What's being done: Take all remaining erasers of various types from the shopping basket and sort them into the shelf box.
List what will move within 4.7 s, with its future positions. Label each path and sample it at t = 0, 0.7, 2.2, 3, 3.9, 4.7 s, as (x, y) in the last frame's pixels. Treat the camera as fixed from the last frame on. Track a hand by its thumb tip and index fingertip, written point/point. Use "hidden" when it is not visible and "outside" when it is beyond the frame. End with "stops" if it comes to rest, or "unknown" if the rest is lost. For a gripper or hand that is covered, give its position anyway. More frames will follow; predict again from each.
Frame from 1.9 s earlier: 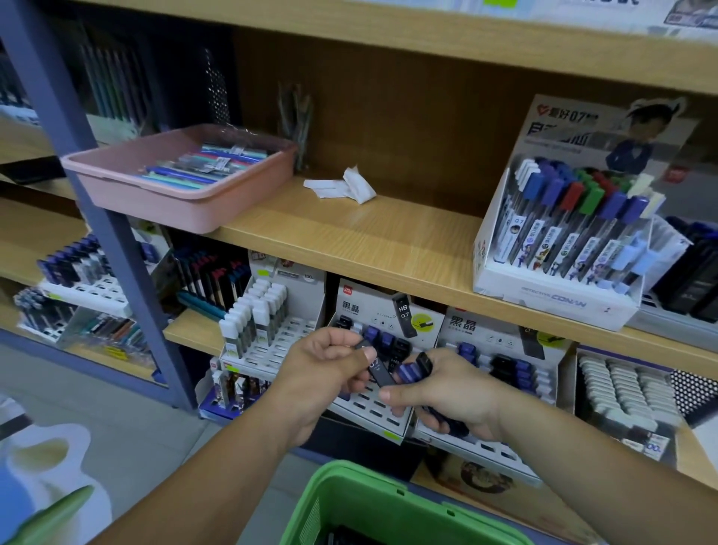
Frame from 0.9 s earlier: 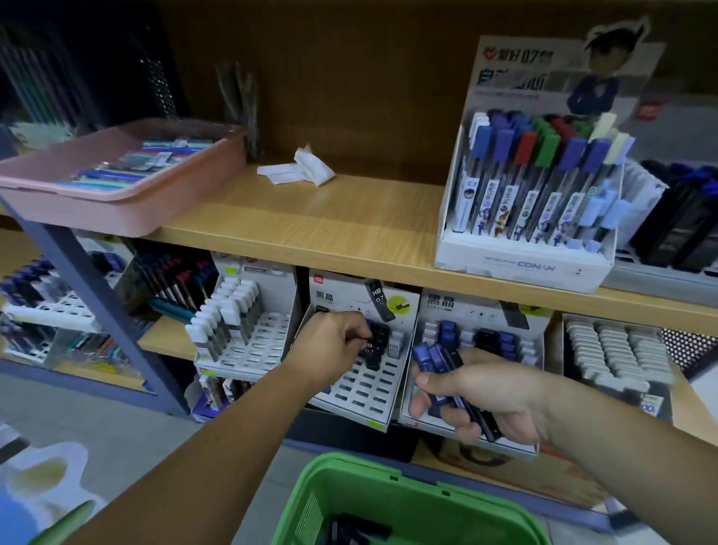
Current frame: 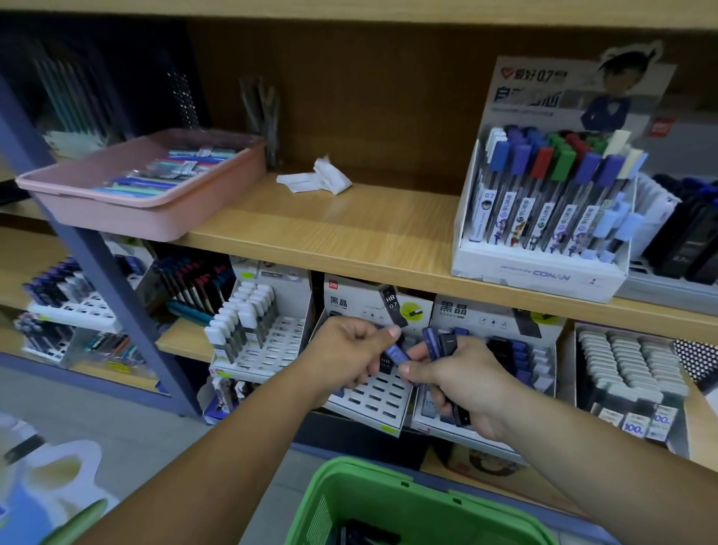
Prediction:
bunch of blue and black lead cases: (444, 371) (422, 384) (438, 377) (431, 406) (464, 395) (480, 391)
blue lead refill case: (402, 360) (363, 340) hidden hidden hidden hidden
pale grey lead refill case: hidden hidden (426, 372) (378, 363) (396, 349) (404, 356)
blue lead refill case: hidden (398, 364) (400, 359) (398, 395) (436, 376) (439, 373)
left hand: (395, 329)/(385, 358) (358, 332)/(366, 323) (397, 325)/(392, 334) (358, 339)/(358, 348) (388, 337)/(384, 335) (389, 348)/(401, 351)
right hand: (400, 371)/(410, 361) (394, 386)/(396, 389) (406, 353)/(390, 368) (400, 416)/(392, 422) (429, 385)/(434, 399) (444, 380)/(442, 385)

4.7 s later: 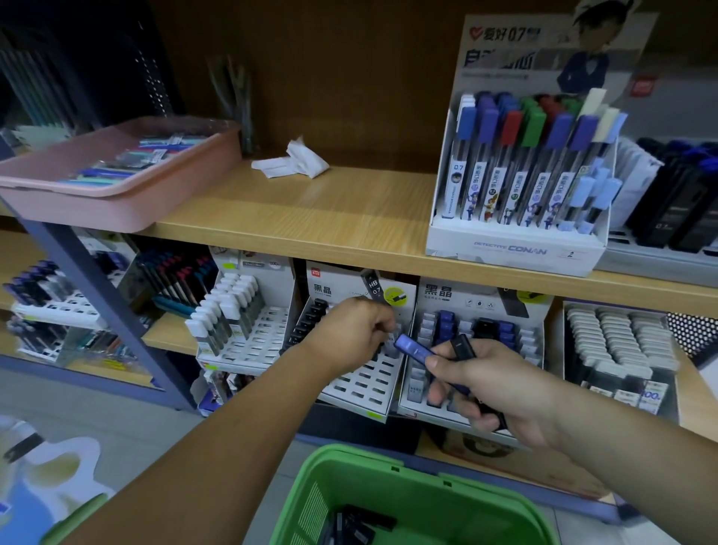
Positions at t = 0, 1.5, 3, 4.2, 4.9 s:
bunch of blue and black lead cases: (466, 373) (550, 396) (506, 368) (486, 385) (498, 380)
blue lead refill case: (424, 356) (498, 394) (453, 382) (447, 383) (456, 385)
left hand: (376, 333)/(388, 336) (490, 387)/(506, 375) (471, 394)/(468, 372) (466, 397)/(464, 371) (451, 443)/(440, 422)
right hand: (429, 363)/(428, 369) (577, 412)/(558, 411) (526, 361)/(540, 354) (489, 393)/(504, 390) (494, 448)/(499, 434)

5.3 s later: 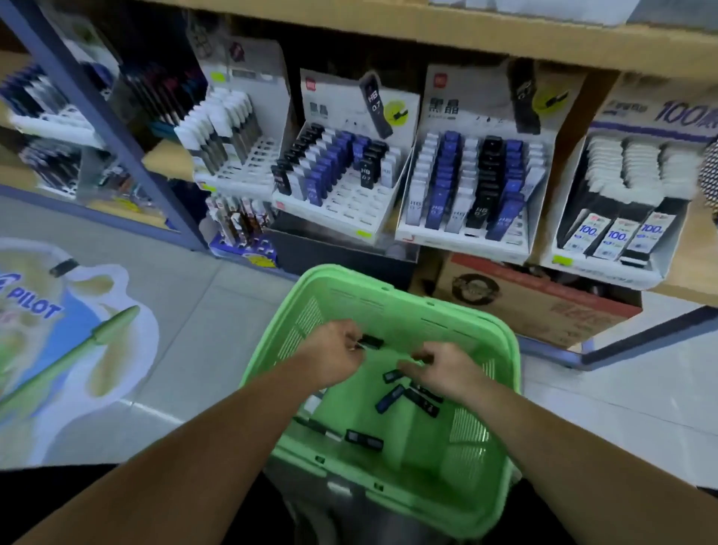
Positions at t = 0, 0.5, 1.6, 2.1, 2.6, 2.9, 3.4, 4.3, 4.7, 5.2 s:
bunch of dark lead cases: (424, 397) (410, 389) (398, 393) (381, 392) (380, 397) (384, 420) (357, 451) (390, 375) (383, 389) (372, 381)
bunch of white lead cases: (314, 400) (314, 400) (314, 400) (314, 400) (314, 400) (314, 400) (314, 400) (316, 383) stops
left hand: (360, 353)/(362, 342) (324, 395)/(322, 377) (319, 409)/(325, 393) (301, 419)/(313, 405) (336, 425)/(336, 421) (332, 441)/(318, 438) (316, 465)/(296, 461) (328, 394)/(314, 396) (318, 403)/(303, 391) (321, 405)/(307, 390)
right hand: (395, 364)/(409, 360) (398, 404)/(420, 381) (398, 412)/(403, 396) (359, 404)/(382, 393) (370, 403)/(374, 406) (378, 438)/(374, 431) (343, 467)/(359, 465) (376, 385)/(384, 379) (378, 396)/(389, 391) (351, 367)/(355, 375)

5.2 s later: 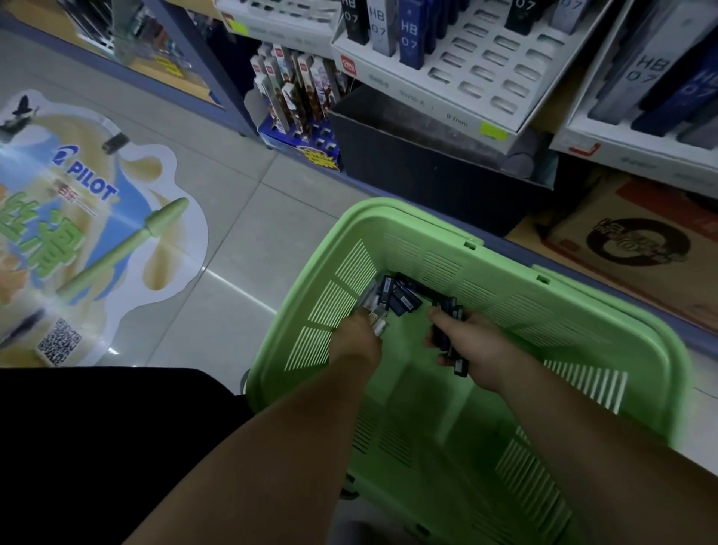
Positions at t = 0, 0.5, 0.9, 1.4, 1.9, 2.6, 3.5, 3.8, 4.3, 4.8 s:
bunch of dark lead cases: (451, 334) (480, 342) (512, 325) (578, 140) outside outside outside outside outside outside
bunch of white lead cases: (377, 323) (395, 340) (385, 426) hidden hidden outside outside outside outside outside
left hand: (379, 338)/(366, 318) (409, 339)/(397, 336) (461, 318)/(438, 324) (430, 315)/(389, 216) (275, 112)/(277, 106) outside outside outside outside outside
right hand: (426, 309)/(428, 318) (442, 328)/(453, 332) (446, 300)/(455, 309) (390, 125)/(430, 131) outside outside outside outside outside outside

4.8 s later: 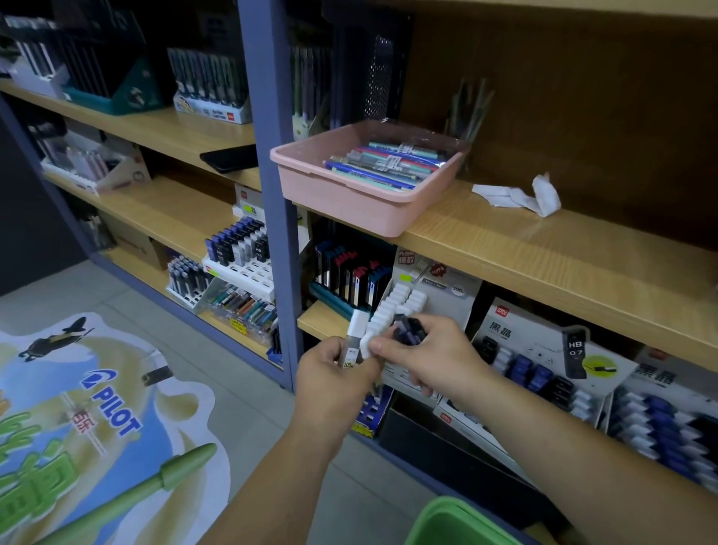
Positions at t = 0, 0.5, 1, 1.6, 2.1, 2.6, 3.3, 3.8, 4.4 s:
bunch of dark lead cases: (408, 330) (438, 339) (450, 330) (422, 327) (412, 336) (462, 381) (449, 326) (424, 324) (419, 336)
bunch of white lead cases: (355, 339) (379, 350) (360, 344) (355, 364) (374, 339) (396, 348) stops
left hand: (379, 352)/(371, 354) (398, 358)/(398, 355) (380, 346)/(386, 355) (361, 364)/(368, 356) (372, 338)/(374, 325) (387, 336)/(395, 325) (382, 363)/(377, 355) (382, 382)/(376, 363) (389, 385)/(382, 363)
right hand: (370, 341)/(386, 345) (406, 337)/(410, 343) (417, 330)/(420, 318) (412, 332)/(411, 322) (396, 344)/(398, 331) (423, 368)/(431, 363) (422, 328)/(431, 328) (403, 331)/(413, 320) (397, 339)/(408, 335)

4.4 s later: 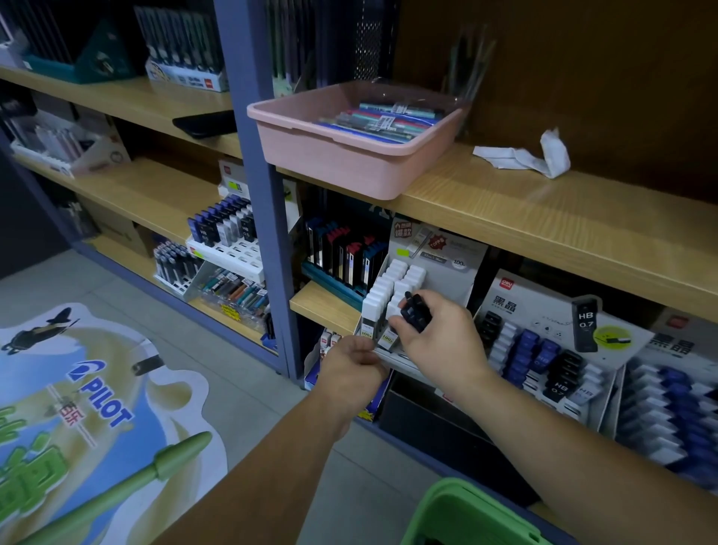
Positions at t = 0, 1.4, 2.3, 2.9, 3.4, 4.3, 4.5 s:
bunch of dark lead cases: (415, 312) (647, 443) (669, 422) (706, 403) (610, 373) (609, 404) (626, 417)
black HB lead refill case: hidden (627, 441) (576, 413) (623, 387) (585, 391) hidden hidden
left hand: (384, 366)/(377, 343) (688, 499)/(660, 469) (562, 413)/(565, 414) (599, 401)/(587, 391) (540, 414)/(543, 407) (609, 383)/(606, 392) (608, 387)/(602, 403)
right hand: (392, 316)/(404, 311) (627, 377)/(586, 382) (628, 389)/(626, 390) (656, 382)/(657, 381) (593, 379)/(602, 382) (585, 445)/(572, 391) (598, 442)/(579, 406)

